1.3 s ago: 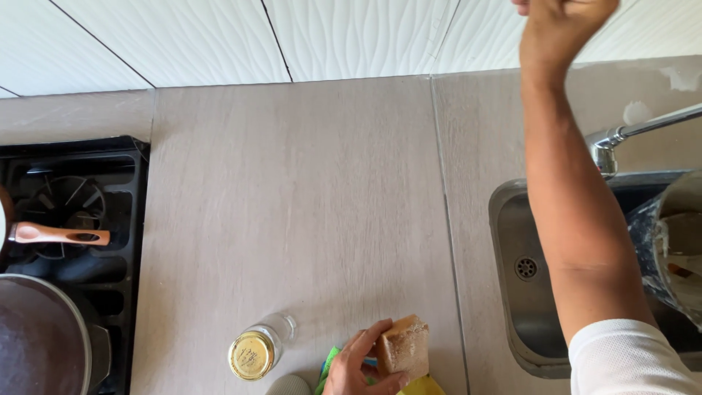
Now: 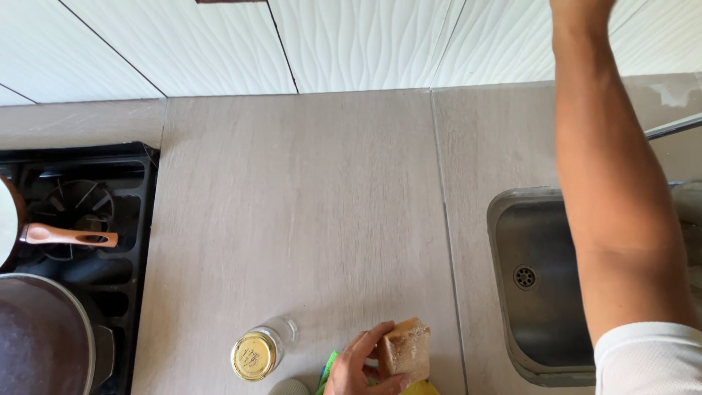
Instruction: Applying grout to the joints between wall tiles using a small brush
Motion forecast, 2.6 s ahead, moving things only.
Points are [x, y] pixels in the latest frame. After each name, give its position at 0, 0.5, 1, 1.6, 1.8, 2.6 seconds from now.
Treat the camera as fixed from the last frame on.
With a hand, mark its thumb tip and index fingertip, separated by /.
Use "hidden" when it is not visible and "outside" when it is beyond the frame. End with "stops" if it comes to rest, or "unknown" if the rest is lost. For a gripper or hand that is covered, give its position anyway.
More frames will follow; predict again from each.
right hand: [499, 9]/[489, 39] outside outside [453, 33]/[457, 51] unknown

